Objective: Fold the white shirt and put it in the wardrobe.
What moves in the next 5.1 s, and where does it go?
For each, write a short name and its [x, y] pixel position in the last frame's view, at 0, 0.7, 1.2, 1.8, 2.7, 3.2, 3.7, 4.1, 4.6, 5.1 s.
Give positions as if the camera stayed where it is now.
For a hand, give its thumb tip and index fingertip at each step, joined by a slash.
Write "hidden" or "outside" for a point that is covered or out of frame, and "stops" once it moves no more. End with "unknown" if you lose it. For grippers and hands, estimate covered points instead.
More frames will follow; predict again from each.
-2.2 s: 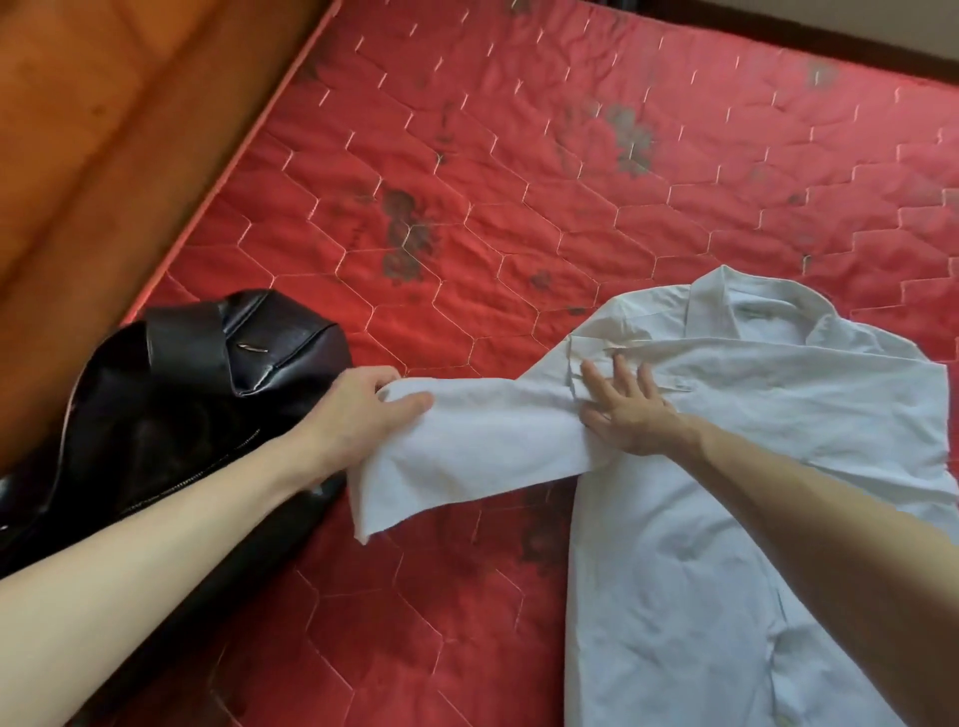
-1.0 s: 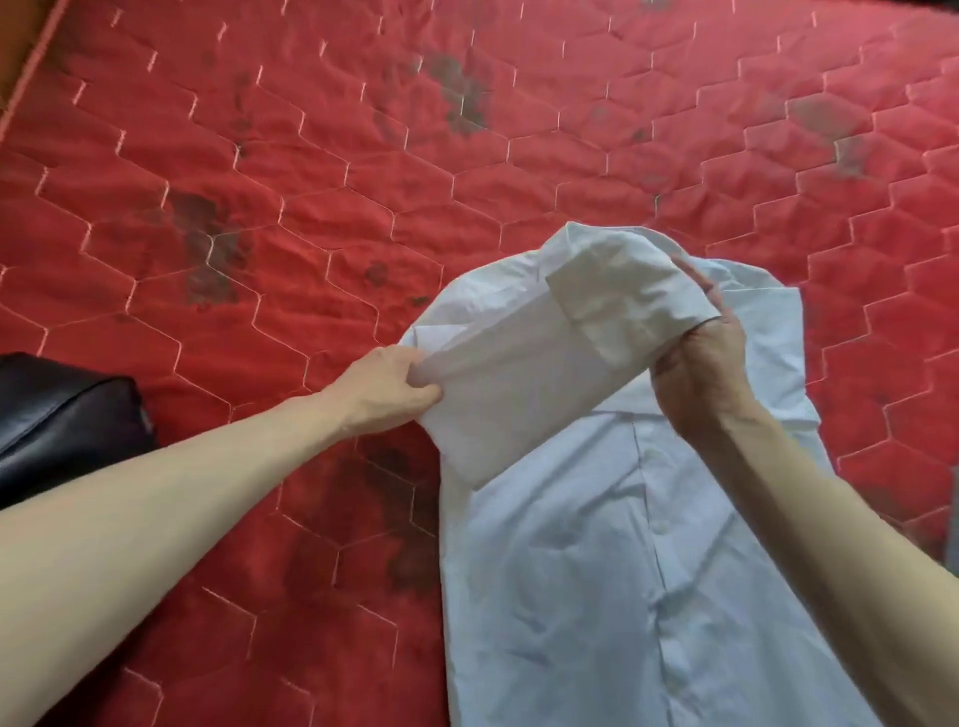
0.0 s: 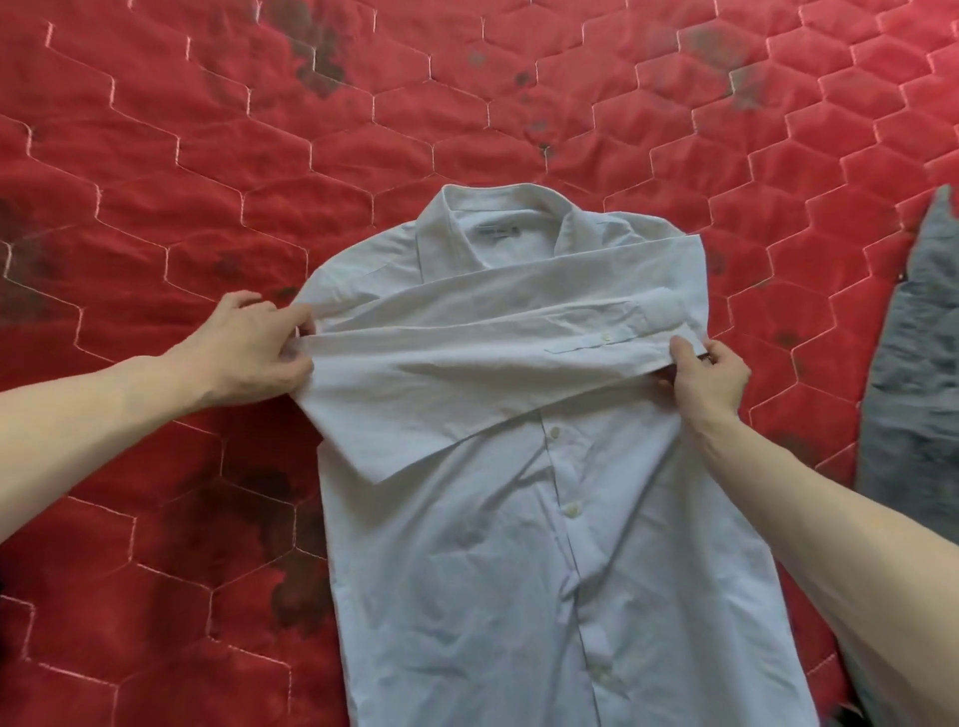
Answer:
white button-up shirt: [554, 495] [549, 493] [552, 491] [536, 484] [502, 488] [517, 483] [526, 477] [531, 479] [528, 480] [522, 479]
left hand: [307, 353]/[316, 343] [259, 309]/[246, 294] [373, 387]/[331, 378] [340, 407]/[309, 426] [279, 465]/[291, 505] [288, 415]/[280, 409] [284, 438]/[275, 434] [307, 297]/[300, 279] [393, 363]/[381, 320] [370, 377]/[332, 327]
right hand: [676, 342]/[676, 352] [708, 310]/[707, 322] [695, 307]/[704, 321] [455, 305]/[452, 273] [374, 274]/[356, 260] [635, 308]/[663, 294] [613, 282]/[630, 287] [633, 279]/[629, 269] [517, 331]/[507, 291] [635, 317]/[662, 277]

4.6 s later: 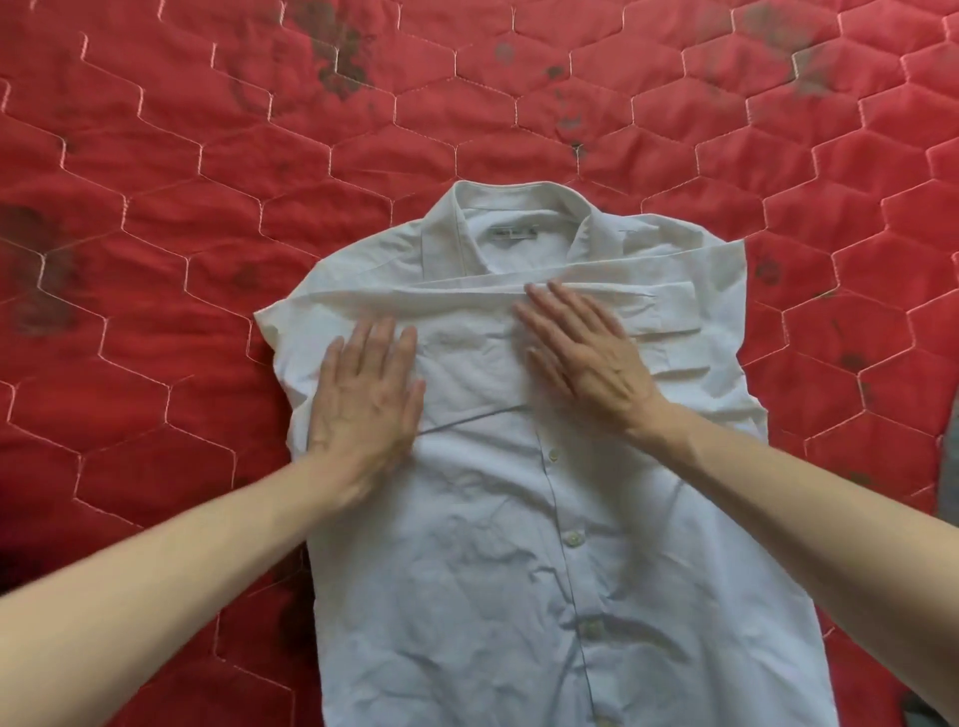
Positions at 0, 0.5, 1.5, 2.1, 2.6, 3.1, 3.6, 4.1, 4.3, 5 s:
white button-up shirt: [547, 510] [541, 507] [542, 573] [558, 596] [555, 603] [561, 606] [564, 611] [566, 614] [580, 605] [543, 484]
left hand: [407, 378]/[396, 333] [382, 393]/[345, 340] outside outside outside outside outside outside outside [289, 513]/[291, 505]
right hand: [539, 347]/[530, 303] [672, 333]/[705, 288] outside outside outside outside outside outside outside [837, 452]/[823, 457]

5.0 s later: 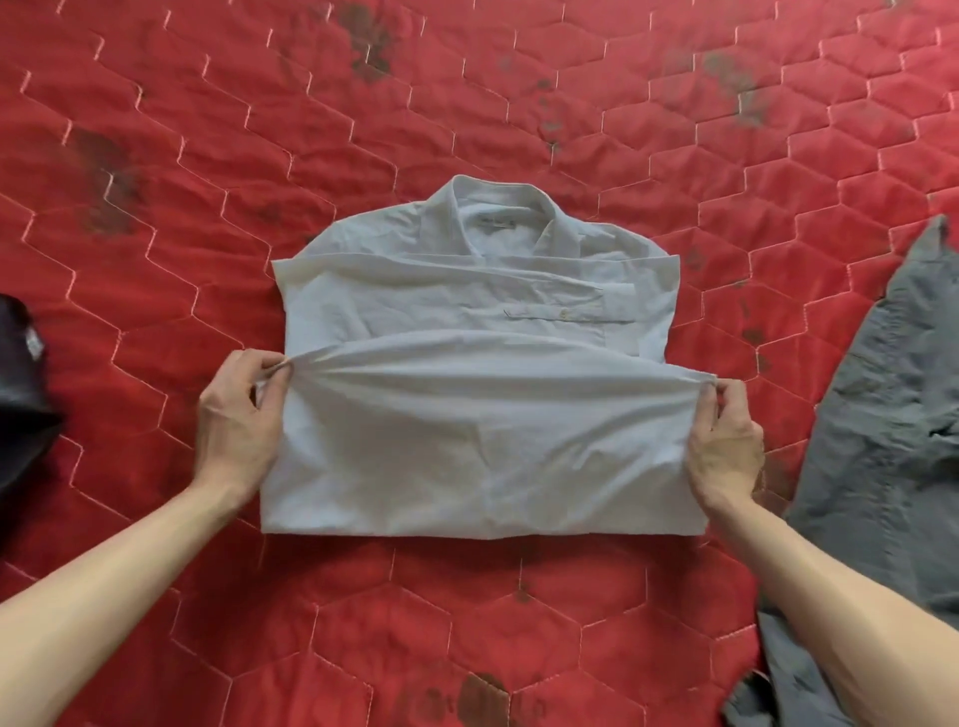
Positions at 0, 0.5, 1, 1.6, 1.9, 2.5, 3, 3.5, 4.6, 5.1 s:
white button-up shirt: [482, 382] [478, 381] [484, 380] [486, 384] [484, 381] [484, 387] [483, 390] [483, 499] [488, 401] [486, 399]
left hand: [285, 374]/[287, 369] [355, 400]/[351, 369] [433, 412]/[427, 359] [361, 531]/[379, 467] [449, 480]/[450, 426] [349, 552]/[370, 475] [275, 563]/[358, 468] [273, 576]/[255, 603] [305, 293]/[309, 312] [483, 373]/[471, 323]
right hand: [713, 387]/[708, 396] [647, 409]/[656, 376] [550, 427]/[550, 376] [575, 499]/[571, 443] [470, 474]/[475, 426] [617, 527]/[638, 445] [706, 540]/[651, 494] [727, 632]/[695, 617] [686, 336]/[692, 360] [502, 371]/[514, 336]

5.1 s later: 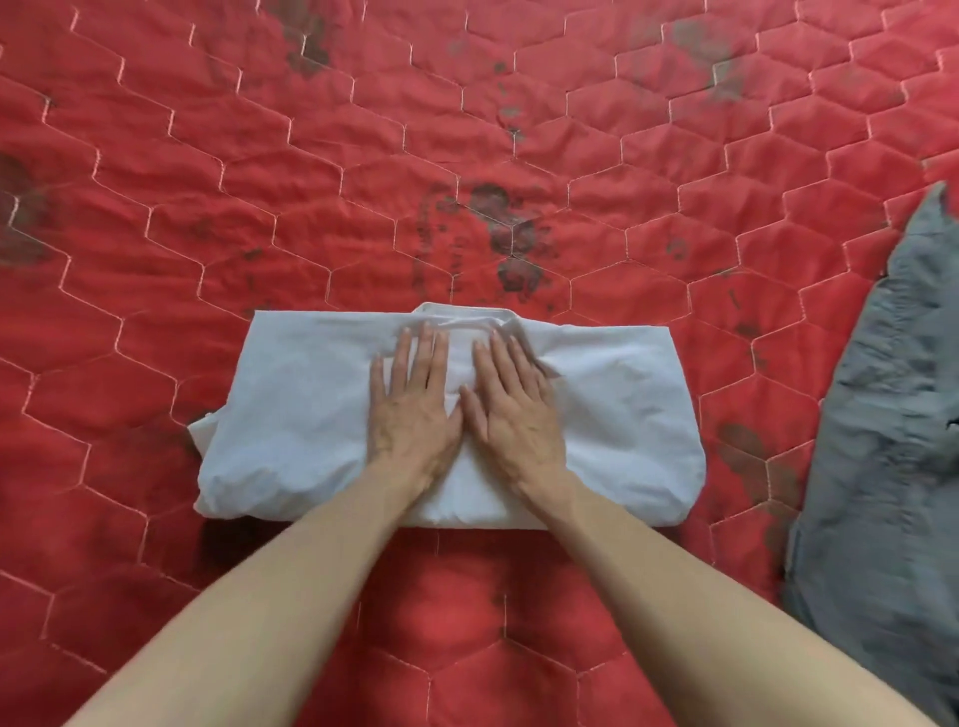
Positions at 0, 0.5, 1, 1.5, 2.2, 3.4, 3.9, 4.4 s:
white button-up shirt: [457, 420] [458, 422] [463, 423] [467, 425] [457, 425] [317, 423] [327, 421] [327, 419]
left hand: [451, 391]/[435, 336] [301, 403]/[275, 355] [260, 436]/[224, 427] [238, 420]/[236, 424] [335, 479]/[310, 410] [197, 401]/[169, 381] [273, 433]/[243, 395] [265, 404]/[197, 411]
right hand: [472, 388]/[484, 346] [624, 386]/[643, 343] [655, 441]/[703, 411] [651, 422]/[684, 430] [648, 402]/[661, 427] [374, 442]/[393, 385] [330, 401]/[342, 346] [397, 411]/[451, 376]

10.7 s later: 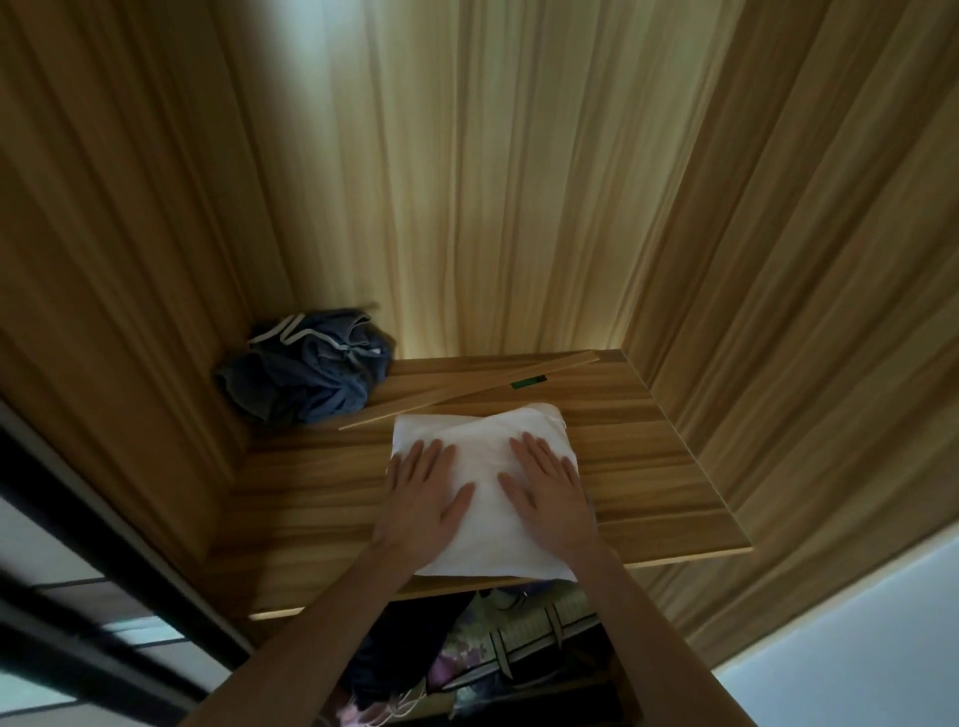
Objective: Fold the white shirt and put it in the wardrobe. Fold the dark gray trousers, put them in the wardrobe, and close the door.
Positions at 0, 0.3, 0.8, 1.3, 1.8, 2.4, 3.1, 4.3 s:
left hand: [469, 479]/[446, 440] [435, 493]/[421, 456] outside/[89, 662] unknown
right hand: [507, 475]/[515, 435] [509, 483]/[528, 439] [264, 690]/[304, 560] unknown

